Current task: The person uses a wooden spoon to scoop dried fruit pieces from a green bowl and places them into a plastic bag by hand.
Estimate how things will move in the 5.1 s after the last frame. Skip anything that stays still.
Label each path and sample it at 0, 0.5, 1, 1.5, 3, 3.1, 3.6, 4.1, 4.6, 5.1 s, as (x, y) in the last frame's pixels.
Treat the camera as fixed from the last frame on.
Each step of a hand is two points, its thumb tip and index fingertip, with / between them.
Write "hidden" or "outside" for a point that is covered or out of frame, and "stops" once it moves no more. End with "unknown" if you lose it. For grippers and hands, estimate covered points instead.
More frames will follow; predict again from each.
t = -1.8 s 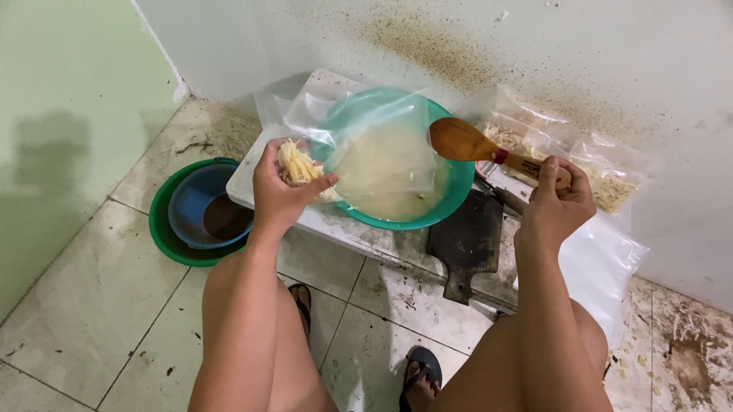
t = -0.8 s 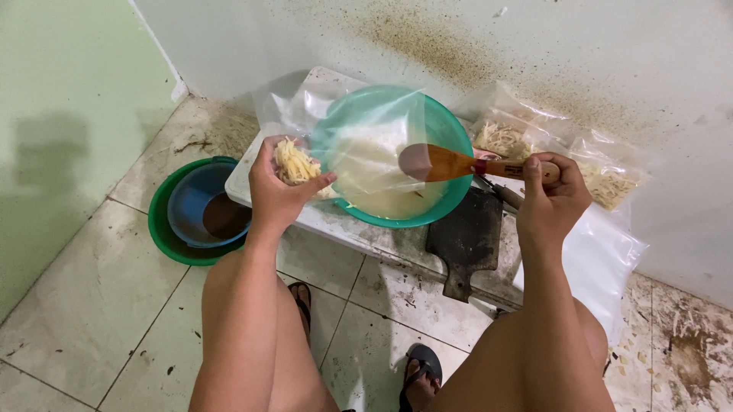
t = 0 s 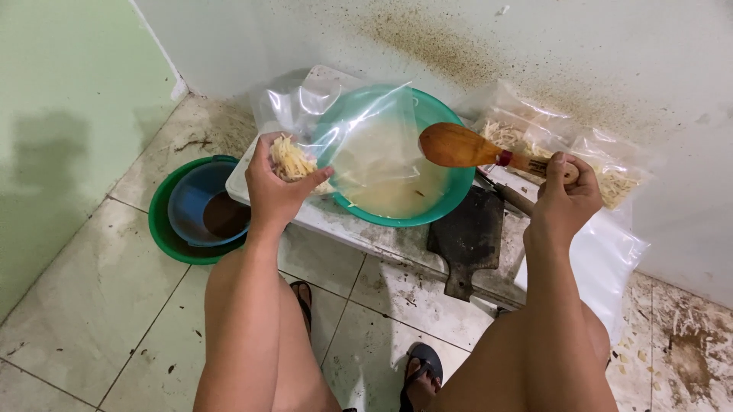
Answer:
wooden spoon: (495, 157) (485, 166) (476, 126) (452, 94) (426, 168) (430, 172) (453, 175) (442, 176) (459, 170) (436, 179)
clear plastic bag with shredded pieces: (334, 140) (333, 139) (307, 114) (253, 74) (250, 75) (252, 74) (289, 91) (305, 91) (304, 98) (336, 114)
left hand: (333, 166)/(293, 141) (332, 169)/(291, 141) (296, 137)/(280, 131) (246, 127)/(285, 123) (240, 127)/(272, 114) (237, 119)/(273, 104) (267, 134)/(284, 125) (278, 128)/(289, 127) (274, 131)/(283, 131) (306, 143)/(304, 140)
right hand: (564, 157)/(562, 156) (544, 150)/(542, 150) (500, 132)/(513, 134) (471, 98)/(485, 99) (442, 155)/(445, 169) (448, 166)/(444, 169) (486, 159)/(487, 162) (486, 163)/(483, 171) (507, 156)/(500, 166) (475, 154)/(471, 171)

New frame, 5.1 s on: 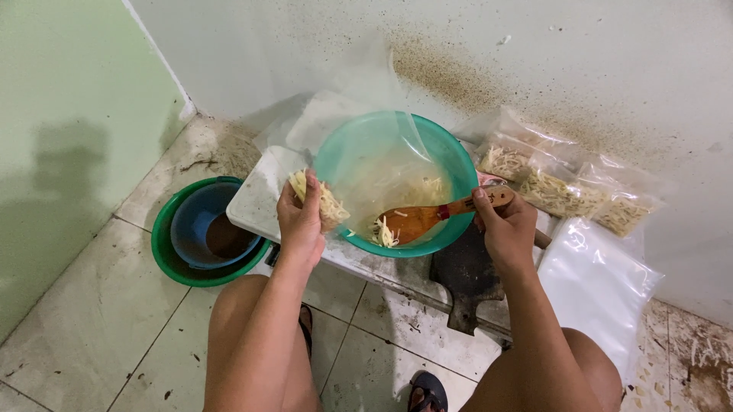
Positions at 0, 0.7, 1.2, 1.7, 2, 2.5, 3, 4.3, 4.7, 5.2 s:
wooden spoon: (441, 213) (439, 215) (478, 194) (497, 191) (497, 191) (437, 211) (466, 198) (407, 161) (454, 156) (452, 162)
clear plastic bag with shredded pieces: (341, 147) (348, 159) (334, 176) (333, 184) (316, 176) (304, 156) (311, 165) (357, 162) stops
left hand: (311, 176)/(309, 170) (323, 183)/(306, 171) (322, 191)/(296, 180) (320, 196)/(293, 188) (307, 190)/(278, 180) (284, 176)/(266, 171) (299, 182)/(271, 173) (317, 184)/(306, 170) (316, 185)/(308, 174) (324, 186)/(310, 174)
right hand: (481, 189)/(477, 205) (480, 192)/(472, 200) (520, 178)/(517, 193) (544, 176)/(536, 187) (546, 176)/(540, 188) (477, 185)/(470, 201) (512, 183)/(506, 199) (442, 135)/(446, 135) (516, 128)/(521, 135) (506, 132)/(514, 140)

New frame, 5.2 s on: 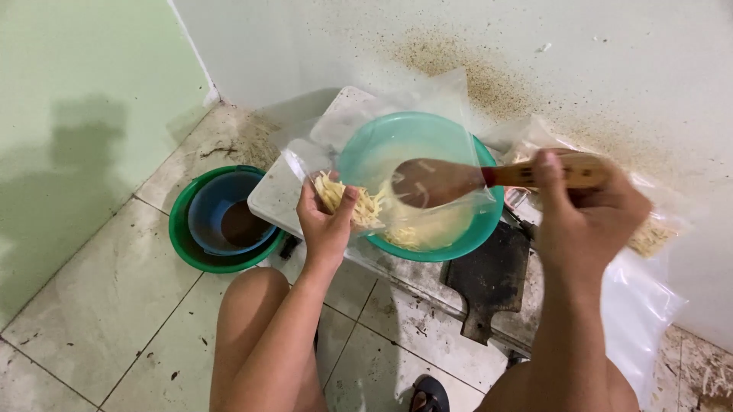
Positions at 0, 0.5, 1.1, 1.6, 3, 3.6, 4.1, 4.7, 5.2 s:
wooden spoon: (489, 176) (488, 177) (534, 171) (451, 191) (480, 186) (589, 180) (486, 210) (481, 211) (496, 213)
clear plastic bag with shredded pieces: (389, 166) (384, 165) (381, 167) (389, 171) (388, 169) (373, 170) (358, 157) (360, 157) (346, 148)
left hand: (353, 191)/(337, 177) (351, 190)/(336, 177) (351, 189)/(338, 177) (358, 194)/(344, 180) (356, 189)/(340, 178) (349, 183)/(330, 175) (325, 171)/(311, 168) (329, 174)/(315, 169) (318, 172)/(304, 169)
right hand: (551, 150)/(559, 159) (553, 154)/(555, 163) (616, 152)/(607, 160) (496, 173)/(498, 173) (539, 160)/(541, 167) (668, 174)/(658, 189) (522, 201)/(523, 205) (516, 203)/(513, 213) (533, 203)/(532, 210)

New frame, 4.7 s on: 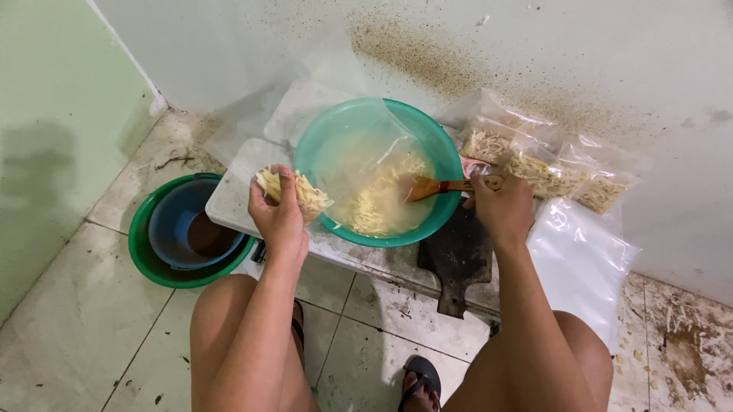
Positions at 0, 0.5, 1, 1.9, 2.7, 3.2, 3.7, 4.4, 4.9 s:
wooden spoon: (444, 187) (457, 187) (451, 187) (463, 156) (413, 140) (396, 159) (414, 184) (444, 200) (437, 200)
clear plastic bag with shredded pieces: (315, 147) (300, 139) (295, 137) (291, 133) (280, 126) (275, 126) (275, 123) (301, 124) (298, 126)
left hand: (285, 168)/(271, 165) (272, 167)/(260, 166) (265, 166)/(262, 166) (259, 167)/(262, 166) (252, 161)/(258, 161) (242, 161)/(250, 160) (239, 161)/(248, 160) (267, 164)/(272, 162) (269, 166)/(269, 161)
right hand: (476, 175)/(475, 185) (490, 172)/(491, 179) (476, 174)/(478, 175) (487, 153)/(487, 150) (440, 144)/(432, 136) (428, 152)/(410, 153) (455, 172)/(432, 174) (481, 195)/(456, 196) (478, 207)/(456, 196)

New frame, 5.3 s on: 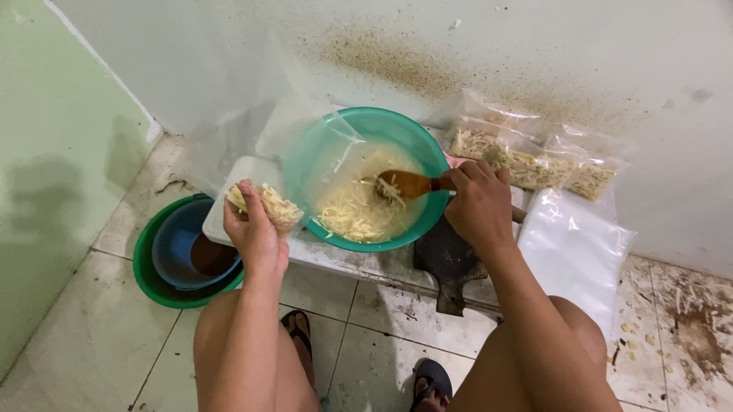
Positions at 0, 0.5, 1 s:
wooden spoon: (429, 184) (418, 202) (413, 208)
right hand: (465, 181)/(443, 179) (453, 184)/(429, 194) (447, 184)/(427, 199)

